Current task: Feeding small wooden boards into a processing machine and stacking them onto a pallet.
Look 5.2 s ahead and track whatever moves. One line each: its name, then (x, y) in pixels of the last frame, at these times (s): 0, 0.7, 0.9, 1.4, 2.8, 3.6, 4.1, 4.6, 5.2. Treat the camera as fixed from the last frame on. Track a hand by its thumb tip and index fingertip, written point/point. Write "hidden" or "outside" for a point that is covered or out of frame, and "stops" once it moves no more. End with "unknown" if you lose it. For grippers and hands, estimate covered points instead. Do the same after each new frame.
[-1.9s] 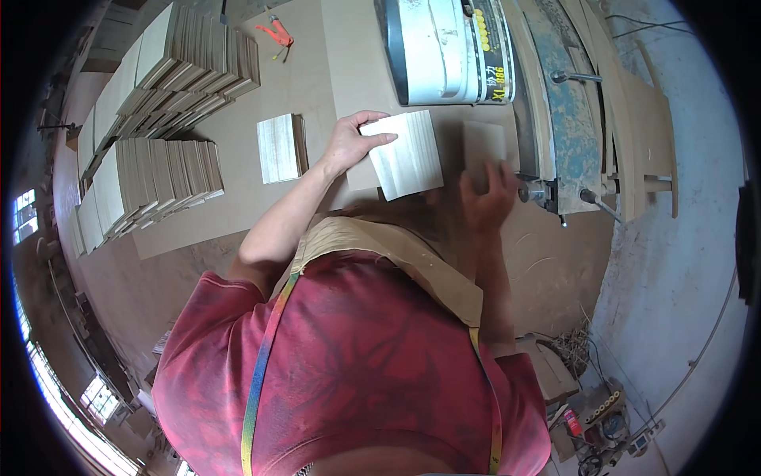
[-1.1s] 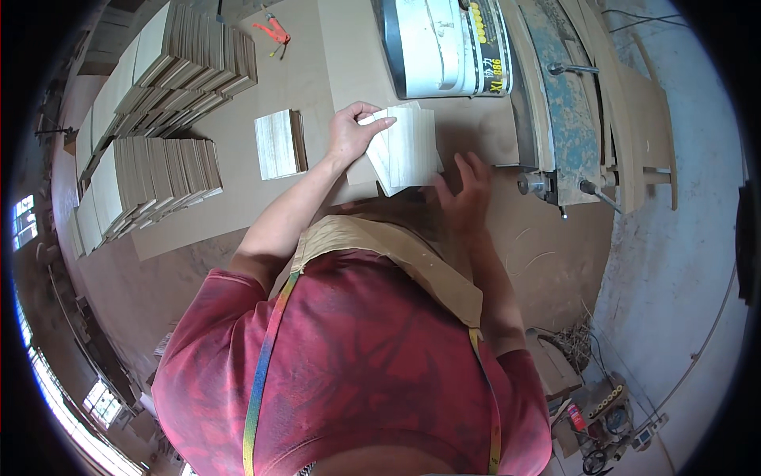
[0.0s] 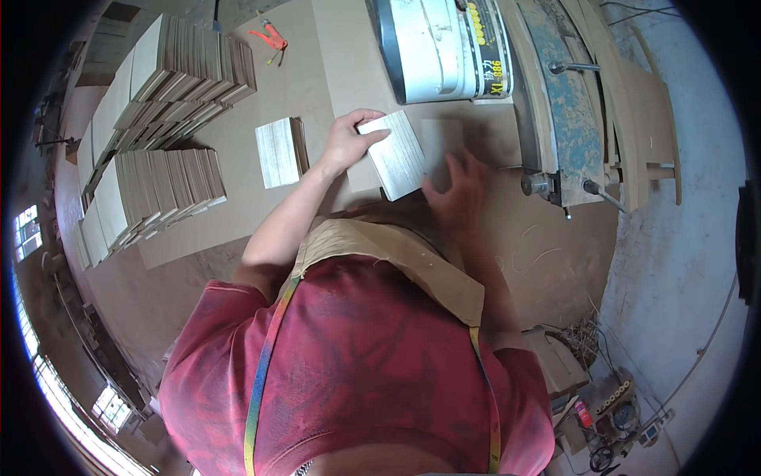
handful of thin pale wooden boards: (394, 156) (394, 166) (397, 154) (401, 151) (405, 150) (415, 154) (425, 165) (501, 129) hidden
single thin wooden board: (442, 148) (493, 104) hidden hidden hidden hidden hidden hidden hidden
single thin wooden board: hidden (421, 145) (479, 144) hidden hidden hidden hidden hidden hidden
single thin wooden board: hidden hidden hidden hidden hidden (452, 147) (495, 114) hidden hidden
short neat stack of pale boards: (281, 152) (281, 152) (281, 152) (281, 152) (281, 152) (281, 152) (281, 152) (281, 152) (330, 144)
left hand: (378, 141)/(377, 123) (389, 139)/(387, 120) (378, 141)/(378, 121) (382, 142)/(380, 123) (393, 134)/(390, 125) (398, 135)/(399, 127) (405, 138)/(406, 133) (392, 142)/(396, 140) (333, 143)/(330, 154)
right hand: (427, 180)/(446, 154) (412, 172)/(432, 146) (463, 173)/(484, 156) (475, 151)/(488, 137) (435, 178)/(458, 155) (438, 179)/(458, 154) (467, 127)/(481, 108) (484, 152)/(499, 136) (359, 164)/(372, 155)

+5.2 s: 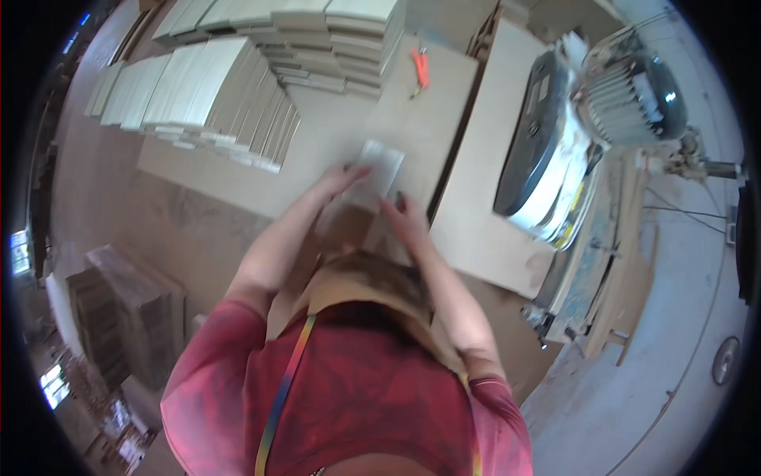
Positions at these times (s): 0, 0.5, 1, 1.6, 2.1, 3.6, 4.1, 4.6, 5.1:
short neat stack of pale boards: (376, 174) (384, 187) (368, 187) (446, 212) (469, 215) hidden hidden hidden hidden
left hand: (369, 171)/(357, 177) (386, 178)/(368, 190) (366, 174)/(355, 184) (438, 191)/(414, 205) (452, 197)/(421, 205) (225, 284)/(233, 289) (154, 186)/(159, 188) (169, 149)/(169, 156) (245, 66)/(245, 71)
right hand: (381, 204)/(393, 203) (391, 185)/(394, 195) (373, 187)/(379, 195) (448, 206)/(452, 209) (510, 219)/(489, 218) (306, 206)/(318, 211) (312, 268)/(316, 273) (274, 240)/(276, 232) (193, 228)/(202, 221)

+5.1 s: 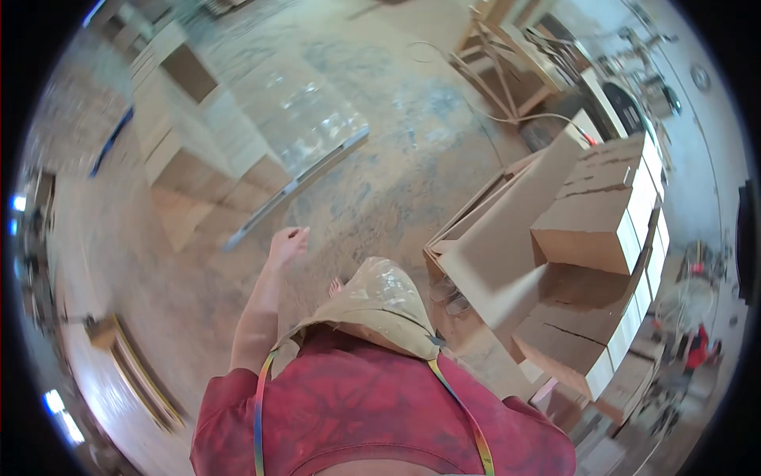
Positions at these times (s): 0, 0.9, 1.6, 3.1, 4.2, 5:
small bundle of wooden boards: hidden hidden (533, 91) (506, 103) (583, 86) (580, 102)
left hand: (305, 230)/(306, 235) (349, 142)/(345, 147) (375, 116)/(371, 126) (369, 122)/(362, 132) (515, 112)/(523, 105) (540, 168)/(556, 159)
right hand: (431, 358)/(427, 348) (427, 248)/(422, 249) (530, 109)/(525, 117) (506, 123)/(500, 124) (563, 153)/(569, 157) (544, 192)/(560, 192)

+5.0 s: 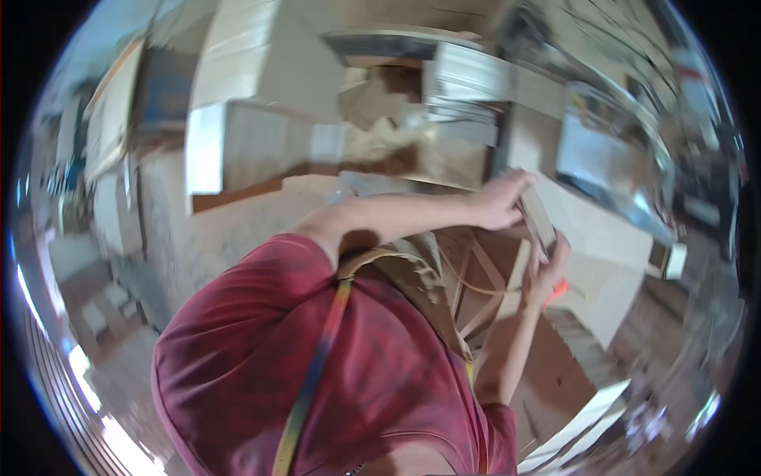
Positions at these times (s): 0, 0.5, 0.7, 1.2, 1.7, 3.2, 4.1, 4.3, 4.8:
small bundle of wooden boards: (536, 217) (371, 169) (346, 155) (328, 139) stops
bunch of dusty brown wooden boards: (378, 100) (378, 100) (378, 100) (403, 107) (401, 104) (434, 132) (533, 186) (533, 205) (424, 177)
left hand: (519, 209)/(533, 182) (383, 202)/(390, 208) (368, 192)/(377, 194) (370, 198)/(373, 199) (396, 114)/(371, 91) (427, 157)/(424, 145) (523, 195)/(531, 163) (530, 209)/(534, 177) (405, 192)/(407, 197)
right hand: (534, 242)/(553, 227) (399, 183)/(400, 182) (381, 181)/(382, 184) (468, 147)/(466, 150) (441, 149)/(440, 148) (415, 188)/(434, 168) (509, 220)/(534, 206) (519, 235)/(533, 225) (436, 188)/(436, 186)

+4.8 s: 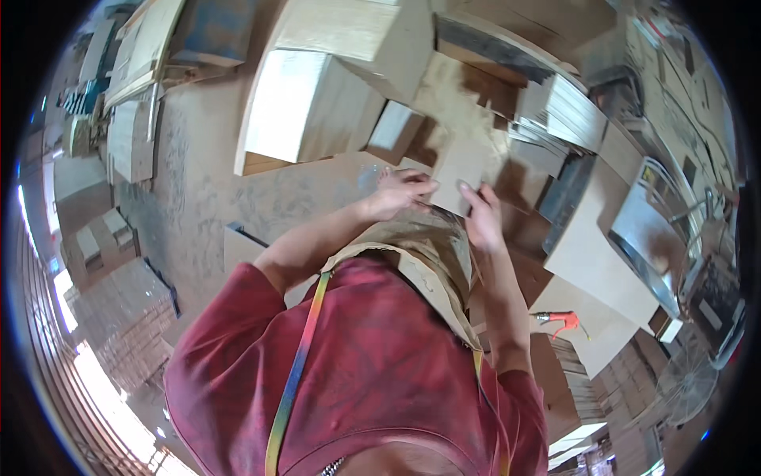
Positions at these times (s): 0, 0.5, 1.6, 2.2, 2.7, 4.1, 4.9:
bunch of dusty brown wooden boards: (459, 176) (414, 149) (385, 136) hidden hidden hidden hidden
thick stack of pale wooden boards: (568, 114) (568, 114) (568, 114) (547, 99) (534, 94) (593, 247) (590, 227)
left hand: (434, 185)/(433, 189) (390, 176)/(394, 174) (377, 158)/(384, 158) (510, 74)/(487, 79) (485, 85)/(483, 84) (513, 201)/(555, 154) (497, 206)/(557, 148)
right hand: (465, 187)/(465, 185) (424, 154)/(425, 157) (377, 139)/(386, 139) (565, 129)/(544, 125) (521, 117)/(523, 127) (530, 247)/(562, 234) (503, 223)/(578, 231)

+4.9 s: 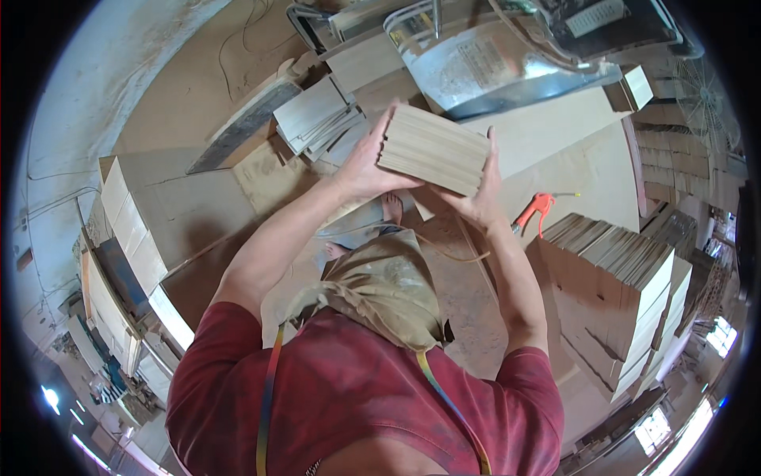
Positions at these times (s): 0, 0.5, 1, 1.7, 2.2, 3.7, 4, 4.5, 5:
thick stack of pale wooden boards: (435, 149) (444, 156) (441, 176) (307, 241) (286, 241) (245, 260) stops
uneven stack of pale wooden boards: (315, 117) (315, 117) (315, 117) (315, 117) (315, 117) (315, 127) (315, 137) (308, 148) (305, 157)
left hand: (412, 194)/(397, 104) (424, 205)/(407, 123) (430, 206)/(399, 139) (337, 252)/(338, 240) (321, 243)/(326, 233) (333, 145)/(338, 142) (337, 156)/(339, 152) (324, 171)/(327, 163) (317, 171)/(320, 165)
right hand: (433, 198)/(490, 131) (442, 210)/(486, 150) (458, 215)/(492, 155) (320, 203)/(335, 186) (297, 217)/(309, 212) (383, 119)/(382, 117) (371, 144)/(375, 137) (357, 152)/(384, 138) (355, 151)/(367, 141)

